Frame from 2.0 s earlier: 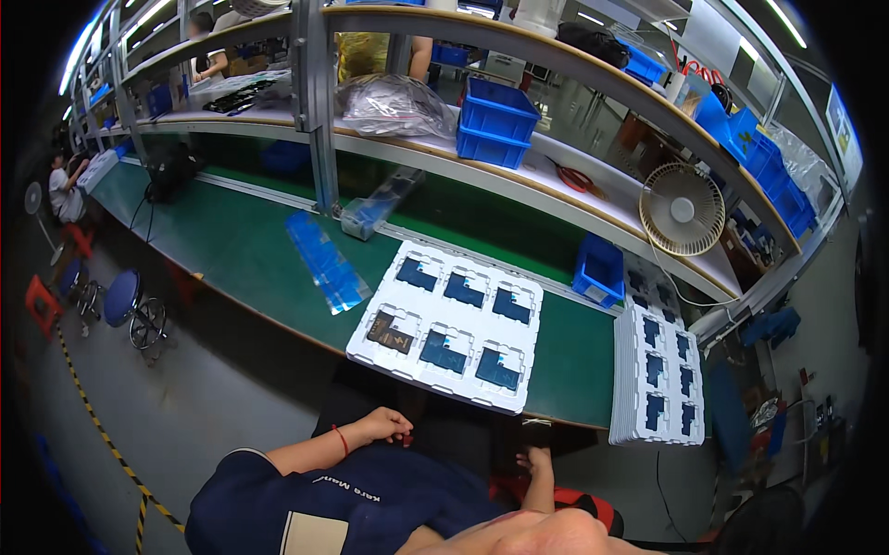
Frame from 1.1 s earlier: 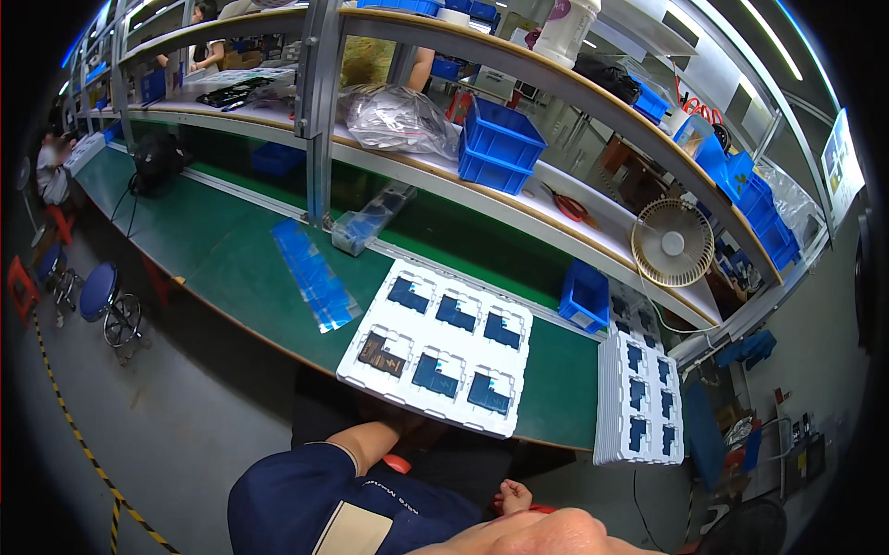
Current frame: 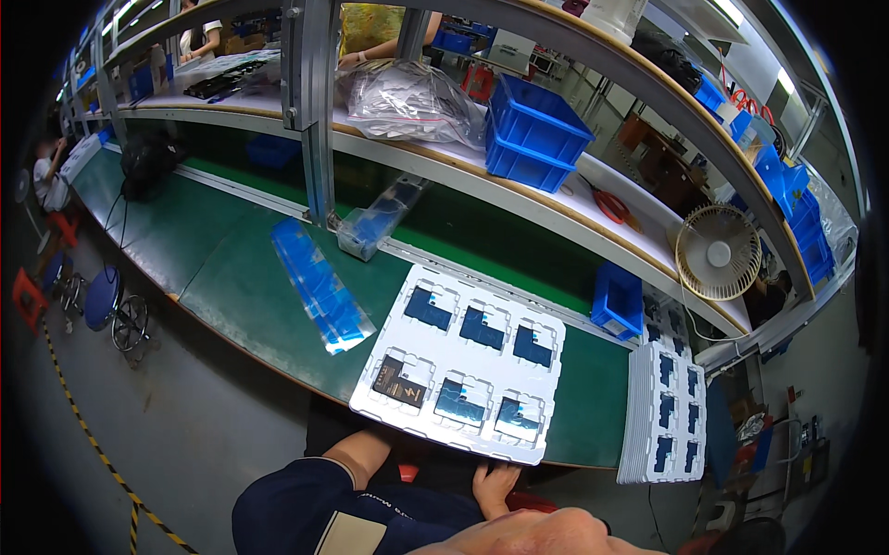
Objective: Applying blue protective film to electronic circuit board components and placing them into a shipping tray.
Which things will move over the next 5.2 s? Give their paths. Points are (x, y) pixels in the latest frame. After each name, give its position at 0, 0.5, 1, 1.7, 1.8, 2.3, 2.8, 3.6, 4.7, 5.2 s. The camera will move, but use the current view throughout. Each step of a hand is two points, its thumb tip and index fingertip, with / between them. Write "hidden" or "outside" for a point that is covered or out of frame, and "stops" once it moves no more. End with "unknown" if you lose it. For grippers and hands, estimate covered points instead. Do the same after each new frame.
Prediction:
clear backing strip with blue films: (321, 284) (321, 284) (321, 284) (321, 284) (321, 284) (321, 283) (374, 260) (432, 291) (426, 306) (392, 246)
blue protective film piece: hidden hidden hidden hidden hidden hidden hidden hidden (444, 319) (405, 382)
left hand: (452, 395)/(455, 377) (451, 396)/(455, 380) (451, 393)/(457, 379) (337, 452)/(358, 449) (333, 375)/(346, 369) (339, 297)/(331, 281) (397, 273)/(389, 268) (431, 292)/(444, 272) (432, 310)/(431, 307) (400, 280)/(421, 264)
right hand: (482, 463)/(503, 446) (482, 463)/(507, 446) (485, 464)/(509, 450) (468, 469)/(485, 444) (450, 473)/(458, 456) (431, 488)/(431, 476) (463, 362)/(463, 338) (449, 340)/(448, 333) (467, 328)/(470, 329) (426, 389)/(432, 395)

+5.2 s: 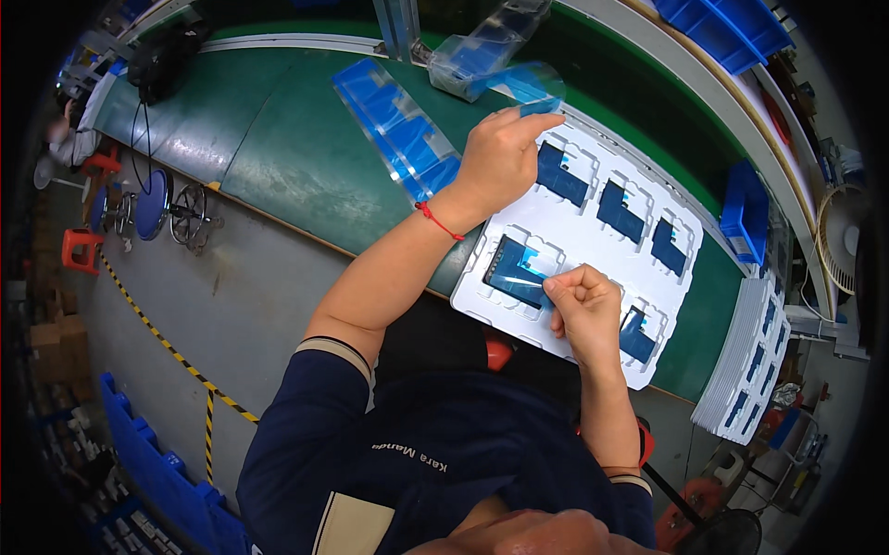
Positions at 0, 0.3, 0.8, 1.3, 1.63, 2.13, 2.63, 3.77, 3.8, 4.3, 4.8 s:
white plastic tray of six batteries: (583, 250) (583, 250) (583, 250) (583, 250) (583, 250) (583, 250) (589, 253) (755, 376) (754, 378) (752, 366) (775, 385)
clear backing strip with blue films: (521, 87) (514, 100) (505, 100) (506, 99) (506, 98) (510, 99) (521, 99) (539, 111) (542, 111) stops
blue protective film piece: (521, 269) (517, 271) (516, 273) (515, 272) (512, 272) (518, 272) (508, 267) (730, 412) (729, 414) (726, 397) (745, 404)
left hand: (528, 134)/(561, 118) (531, 139)/(556, 123) (530, 140)/(554, 125) (528, 133)/(553, 120) (528, 134)/(553, 121) (537, 142)/(550, 132) (543, 160)/(546, 140) (526, 145)/(540, 109) (527, 145)/(541, 109) (531, 147)/(543, 112) (538, 147)/(551, 113)
right hand: (546, 281)/(552, 289) (542, 280)/(548, 290) (541, 282)/(546, 292) (539, 283)/(544, 292) (536, 285)/(543, 290) (646, 291)/(670, 278) (670, 302)/(671, 310) (738, 432)/(740, 424) (737, 434)/(738, 426) (729, 416)/(719, 420) (751, 401)/(763, 413)

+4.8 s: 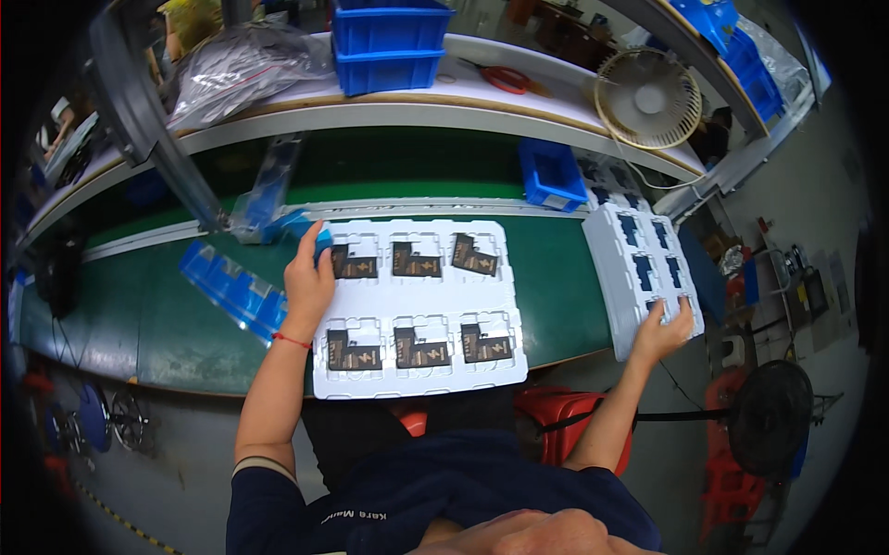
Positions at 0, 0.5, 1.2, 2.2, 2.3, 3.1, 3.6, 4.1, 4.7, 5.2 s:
white plastic tray of six batteries: (654, 272) (630, 267) stops
clear backing strip with blue films: (299, 226) (292, 226) (334, 228) (382, 227) (371, 217) (383, 237) (364, 235) (374, 240) stops
blue protective film piece: hidden hidden hidden (474, 205) (489, 201) (410, 259) (448, 229) (480, 255) stops
left hand: (326, 251)/(320, 221) (319, 247)/(312, 218) (355, 243)/(341, 199) (413, 241)/(393, 263) (397, 233)/(387, 253) (397, 251)/(394, 255) (380, 244)/(386, 233) (379, 254)/(377, 221) stops
right hand: (663, 300)/(684, 297) (475, 270)/(458, 234) (422, 258)/(418, 228) (494, 202)/(489, 196) (507, 199)/(504, 188) (423, 252)/(426, 253) (470, 233)/(474, 237) (498, 253)/(502, 258) stops

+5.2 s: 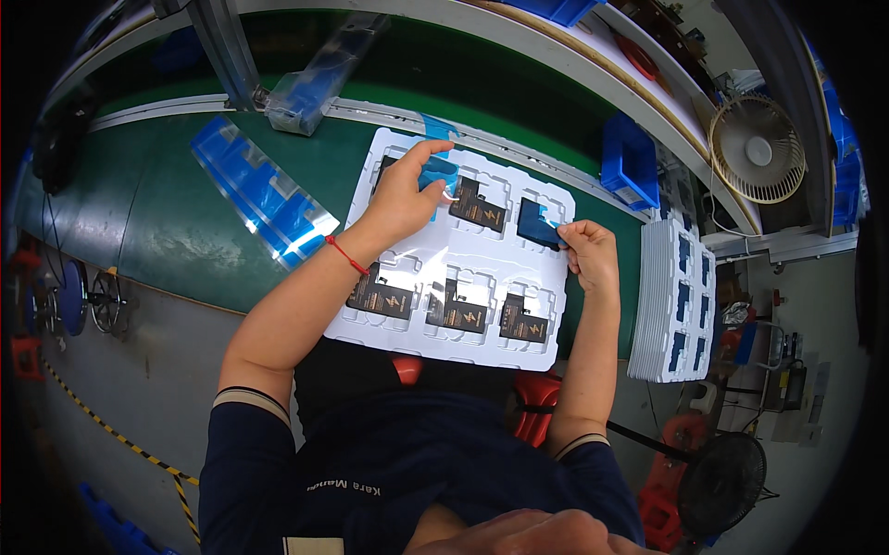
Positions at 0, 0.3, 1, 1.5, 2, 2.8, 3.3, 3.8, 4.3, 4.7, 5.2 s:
clear backing strip with blue films: (439, 171) (439, 170) (436, 170) (458, 190) (463, 189) (444, 177) (411, 143) (416, 147) stops
blue protective film piece: (540, 222) (540, 221) (537, 222) (552, 238) (552, 238) (552, 238) hidden hidden hidden hidden hidden
left hand: (440, 185)/(452, 149) (439, 185)/(449, 149) (439, 182)/(449, 149) (459, 203)/(465, 135) (448, 184)/(431, 205) (444, 193)/(433, 194) (419, 150)/(426, 142) (426, 153)/(434, 147) stops
right hand: (561, 227)/(562, 233) (559, 227)/(560, 233) (566, 227)/(584, 220) (476, 207)/(479, 193) (490, 194)/(490, 186) (482, 201)/(488, 199) (502, 205)/(507, 211) (502, 204)/(507, 211) (500, 208)/(504, 213) (498, 208)/(502, 213) (508, 217)/(526, 193)

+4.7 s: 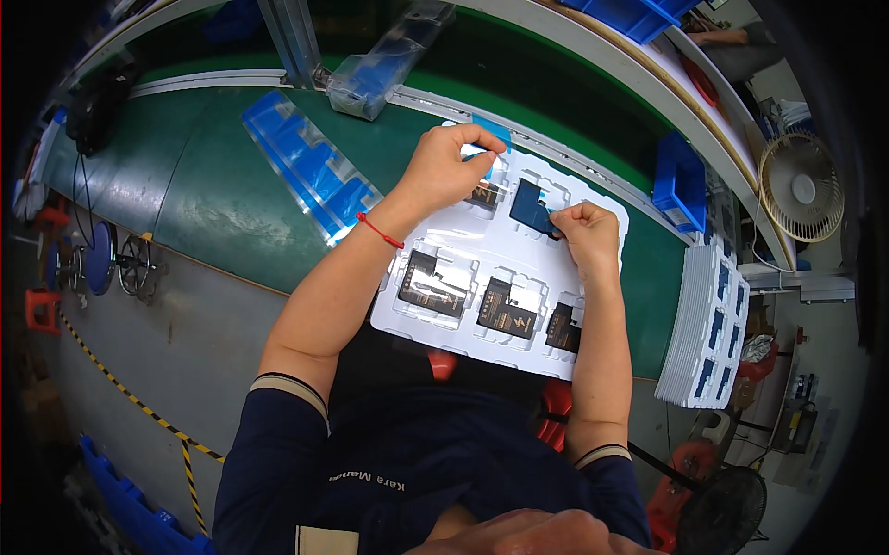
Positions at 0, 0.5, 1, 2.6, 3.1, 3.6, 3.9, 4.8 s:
clear backing strip with blue films: (485, 148) (482, 147) (486, 151) (488, 154) (487, 154) (488, 153) (486, 150) (526, 198)
left hand: (493, 157)/(499, 153) (493, 156)/(498, 149) (497, 163)/(502, 158) (496, 166)/(504, 161) (496, 166)/(504, 163) (498, 167)/(503, 153) (493, 160)/(494, 124) (517, 210)/(563, 170)
right hand: (553, 215)/(556, 220) (562, 224)/(581, 203) (559, 220)/(564, 217) (559, 212)/(560, 217) (555, 210)/(557, 216) (552, 217)/(562, 211) (579, 211)/(596, 200) (541, 209)/(541, 203)

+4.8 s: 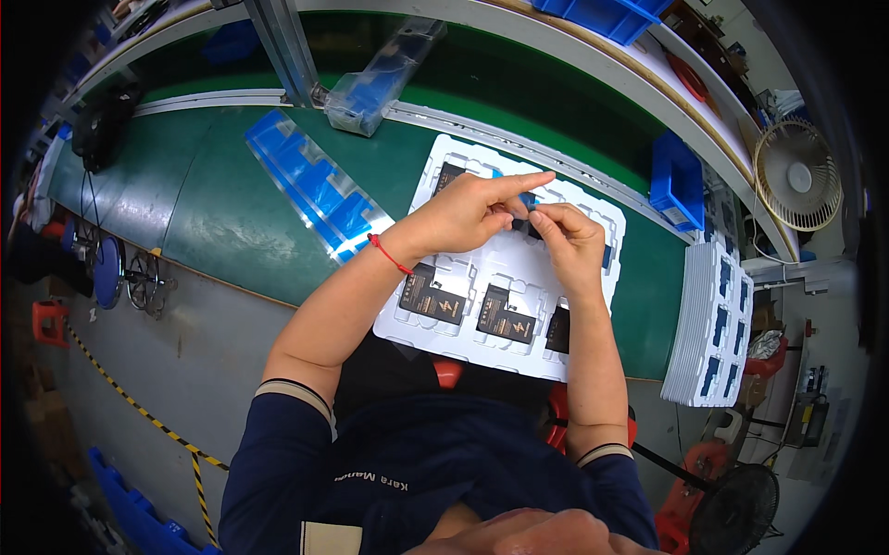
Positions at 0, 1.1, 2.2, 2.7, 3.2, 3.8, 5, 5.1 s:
clear backing strip with blue films: (518, 205) (516, 174) (511, 162) (483, 152) hidden hidden hidden hidden
blue protective film piece: hidden (529, 211) (524, 194) (523, 165) (506, 178) (506, 180) (475, 201) (475, 207)
left hand: (509, 217)/(552, 175) (510, 180)/(512, 191) (511, 176)/(509, 180) (472, 168)/(479, 140) (438, 165)/(446, 135) (448, 154)/(450, 137) (419, 161)/(431, 146) (414, 161)/(425, 146)
right hand: (534, 216)/(534, 210) (551, 205)/(547, 193) (540, 179)/(542, 189) (549, 174)/(551, 184) (533, 188)/(537, 197) (533, 183)/(538, 191) (515, 206)/(520, 212) (506, 208)/(511, 214)

